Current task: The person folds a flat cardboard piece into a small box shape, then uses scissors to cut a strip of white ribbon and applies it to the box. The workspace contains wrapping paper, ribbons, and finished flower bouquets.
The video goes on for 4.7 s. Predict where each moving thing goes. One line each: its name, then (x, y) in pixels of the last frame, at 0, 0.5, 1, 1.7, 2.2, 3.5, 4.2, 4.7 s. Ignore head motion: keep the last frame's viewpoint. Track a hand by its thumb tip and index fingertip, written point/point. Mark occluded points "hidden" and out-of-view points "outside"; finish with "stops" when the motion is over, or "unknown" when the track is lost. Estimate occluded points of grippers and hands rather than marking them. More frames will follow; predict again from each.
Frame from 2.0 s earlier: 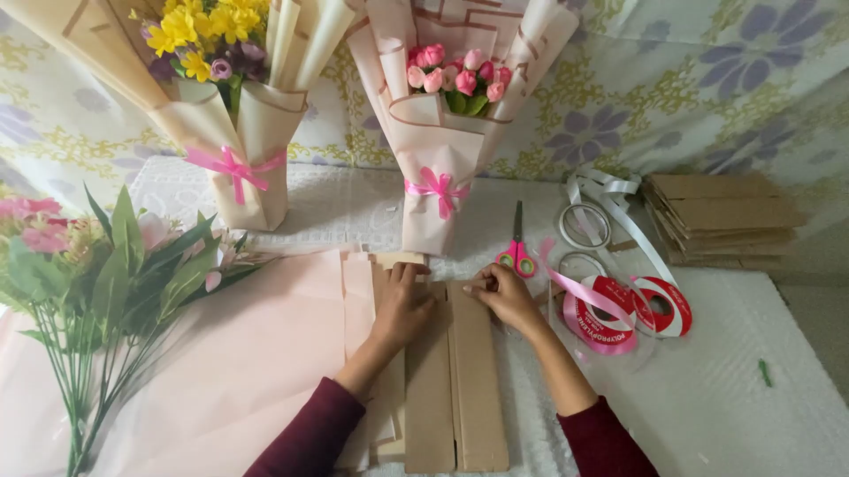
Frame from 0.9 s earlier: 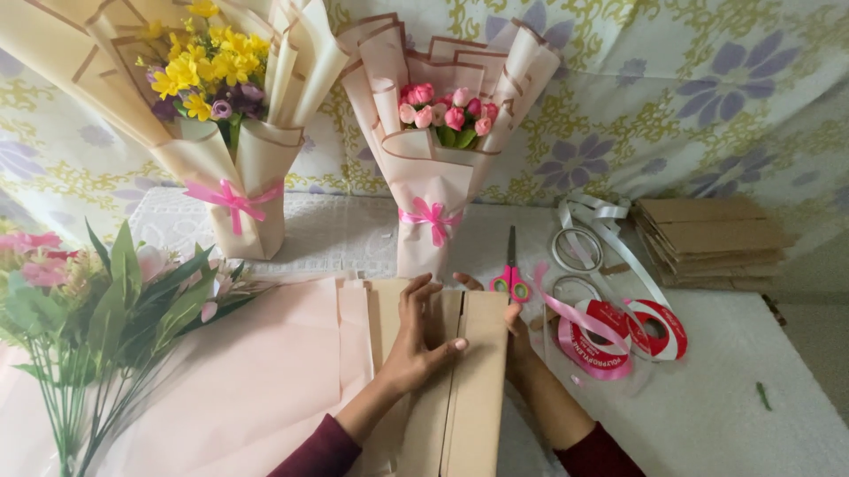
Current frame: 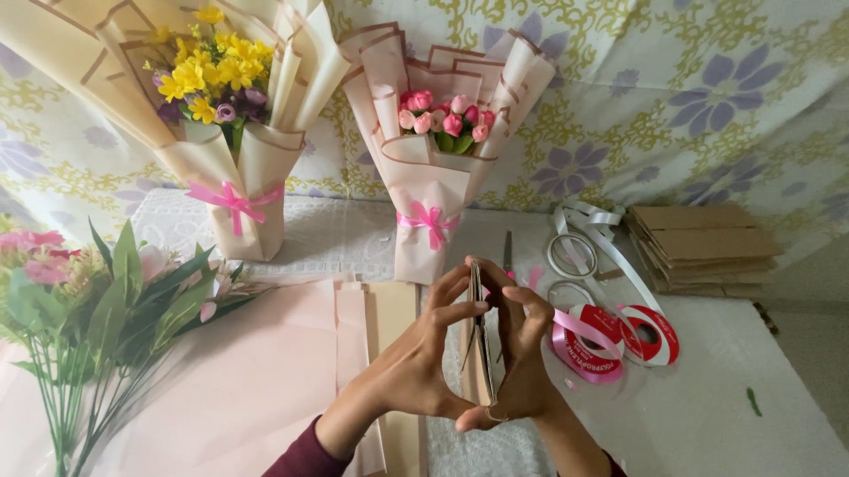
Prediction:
small brown cardboard box: (479, 342) (476, 349) (479, 342) (491, 353) (494, 350) (502, 353) (496, 368) (494, 366)
left hand: (492, 419)/(483, 306) (486, 430)/(475, 315) (485, 405)/(439, 330) (498, 402)/(462, 309) (488, 363)/(460, 307) (501, 377)/(491, 297) (527, 408)/(502, 324) (521, 415)/(479, 306)
right hand: (466, 432)/(506, 293) (466, 441)/(481, 321) (470, 409)/(514, 324) (502, 393)/(511, 314) (505, 391)/(512, 311) (549, 346)/(493, 301) (497, 339)/(505, 308) (509, 332)/(491, 319)

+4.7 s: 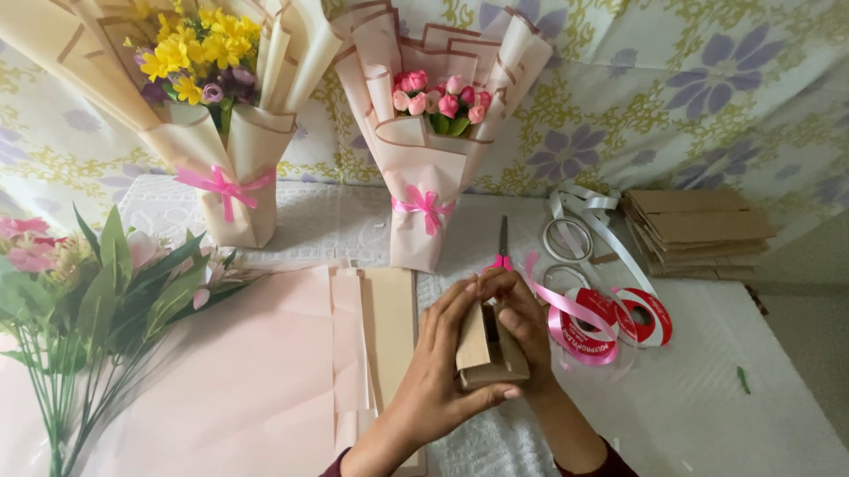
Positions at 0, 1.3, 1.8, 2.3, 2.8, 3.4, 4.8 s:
small brown cardboard box: (490, 347) (506, 367) (493, 364) (480, 357) (475, 345) (485, 335) (495, 345)
left hand: (516, 394)/(474, 288) (507, 428)/(481, 311) (491, 423)/(474, 310) (461, 396)/(494, 287) (452, 374)/(490, 278) (499, 373)/(471, 287) (499, 361)/(500, 316)
right hand: (505, 314)/(486, 301) (601, 383)/(507, 386) (560, 400)/(493, 375) (523, 427)/(470, 355) (488, 381)/(521, 309) (488, 369)/(532, 327) (514, 377)/(516, 295)

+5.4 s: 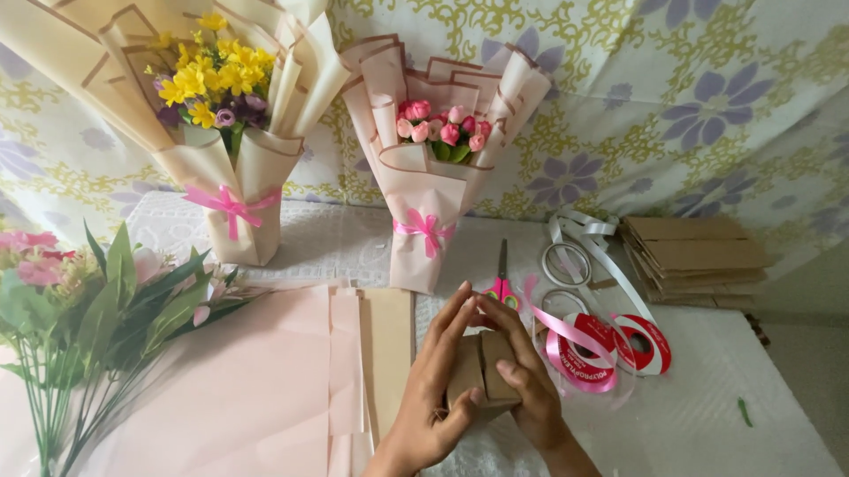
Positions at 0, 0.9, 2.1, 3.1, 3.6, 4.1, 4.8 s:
left hand: (479, 388)/(478, 300) (478, 373)/(464, 286) (507, 380)/(497, 348) (492, 380)/(482, 321) (492, 409)/(480, 343) (492, 397)/(453, 310) (494, 406)/(481, 340)
right hand: (502, 364)/(479, 301) (522, 359)/(457, 322) (491, 320)/(489, 348) (521, 310)/(512, 324) (480, 334)/(483, 337) (511, 314)/(499, 337) (507, 346)/(508, 344)

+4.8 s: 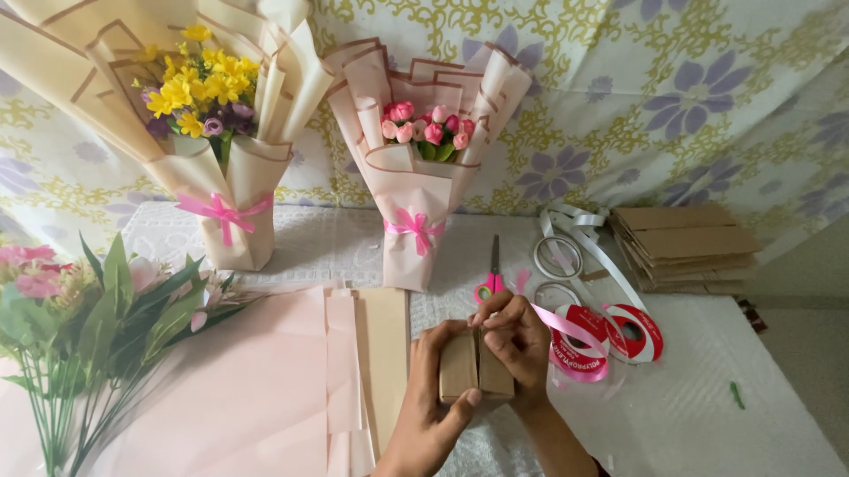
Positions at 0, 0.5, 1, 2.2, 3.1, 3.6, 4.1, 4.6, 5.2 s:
small brown cardboard box: (475, 367) (476, 367) (477, 339) (461, 310) stops
pink-handled scissors: (494, 277) (494, 277) (494, 277) (494, 277) (494, 277) (494, 277) (501, 271) (534, 268) (612, 247)
roll of clear tape: (556, 302) (556, 302) (556, 302) (556, 302) (558, 297) (535, 306) (527, 356) (561, 352) (537, 247)
pink ribbon spool with red label: (577, 342) (577, 342) (577, 342) (577, 342) (642, 380) stops
left hand: (476, 388)/(465, 328) (488, 391)/(471, 335) (485, 349)/(480, 305) (550, 334)/(553, 318) (548, 314)/(536, 280) (537, 324)/(513, 285) (535, 391)/(525, 340) (566, 412)/(551, 349) (549, 300)/(518, 249)
right hand: (490, 333)/(492, 331) (492, 314)/(494, 338) (499, 284)/(494, 310) (540, 342)/(540, 305) (561, 313)/(575, 306) (574, 317)/(601, 294) (498, 294)/(503, 291) (531, 283)/(536, 256) (580, 334)/(581, 235)

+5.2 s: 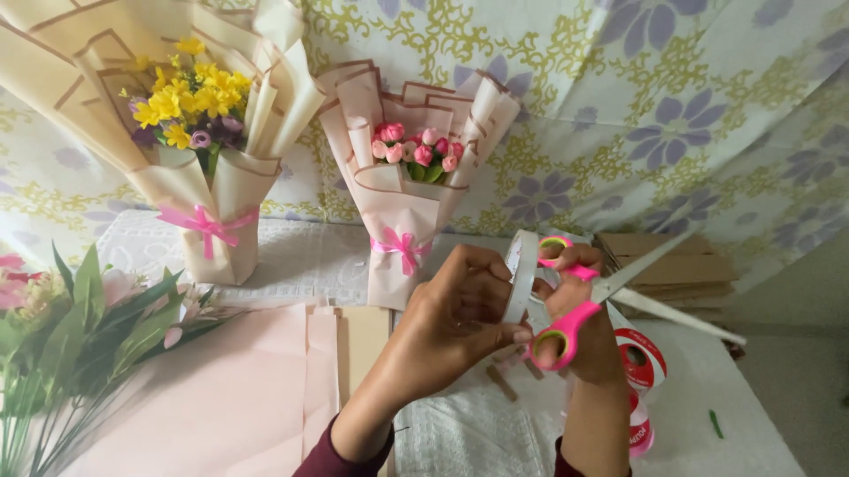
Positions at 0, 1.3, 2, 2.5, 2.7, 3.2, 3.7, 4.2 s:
pink-handled scissors: (590, 294) (539, 311) (545, 305) (550, 308) (548, 318) (572, 283) (582, 285) (583, 285)
roll of clear tape: (520, 280) (500, 277) (502, 277) (502, 277) (499, 278) (511, 267) (519, 258) (522, 261)
left hand: (531, 333)/(502, 281) (482, 319)/(482, 331) (486, 325)/(487, 331) (488, 316)/(496, 337) (484, 317)/(496, 340) (497, 313)/(518, 308) (508, 301)/(509, 273) (500, 298)/(501, 283)
right hand: (561, 368)/(564, 266) (479, 312)/(531, 284) (481, 333)/(531, 283) (499, 304)/(533, 291) (517, 284)/(538, 302) (501, 317)/(549, 276) (510, 317)/(561, 276) (514, 309)/(561, 275)

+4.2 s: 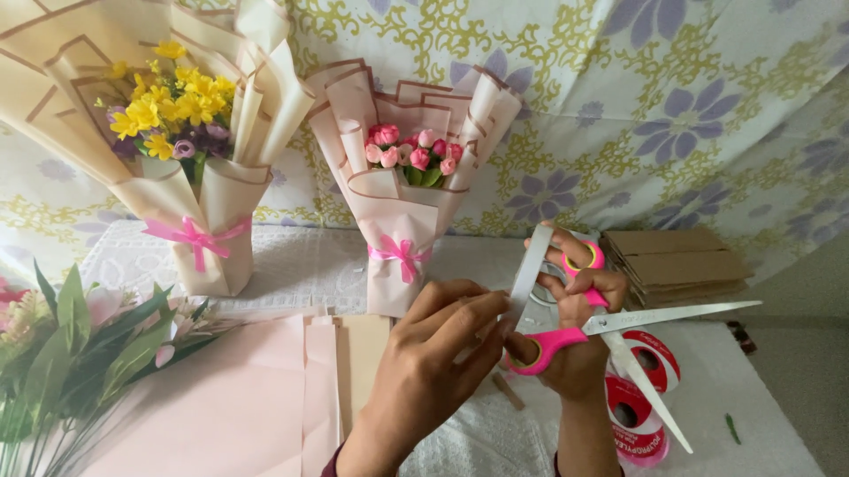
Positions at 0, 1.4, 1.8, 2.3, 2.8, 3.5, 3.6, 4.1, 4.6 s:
pink-handled scissors: (600, 323) (597, 321) (625, 307) (625, 314) (624, 319) (641, 308) (644, 307) (622, 304) (597, 284)
roll of clear tape: (527, 278) (514, 294) (519, 287) (514, 290) (514, 292) (535, 285) (543, 289) (532, 293) (516, 291)
left hand: (504, 322)/(504, 306) (491, 329)/(496, 265) (488, 335)/(491, 320) (486, 334)/(489, 322) (491, 333)/(483, 328) (506, 321)/(500, 321) (507, 326)/(510, 326) (502, 346)/(504, 366) (490, 340)/(488, 360)
right hand: (520, 331)/(570, 292) (501, 344)/(563, 297) (534, 324)/(587, 288) (524, 324)/(583, 290) (519, 328)/(583, 297) (561, 340)/(597, 276) (566, 331)/(605, 276) (534, 323)/(577, 279) (520, 304)/(554, 272)

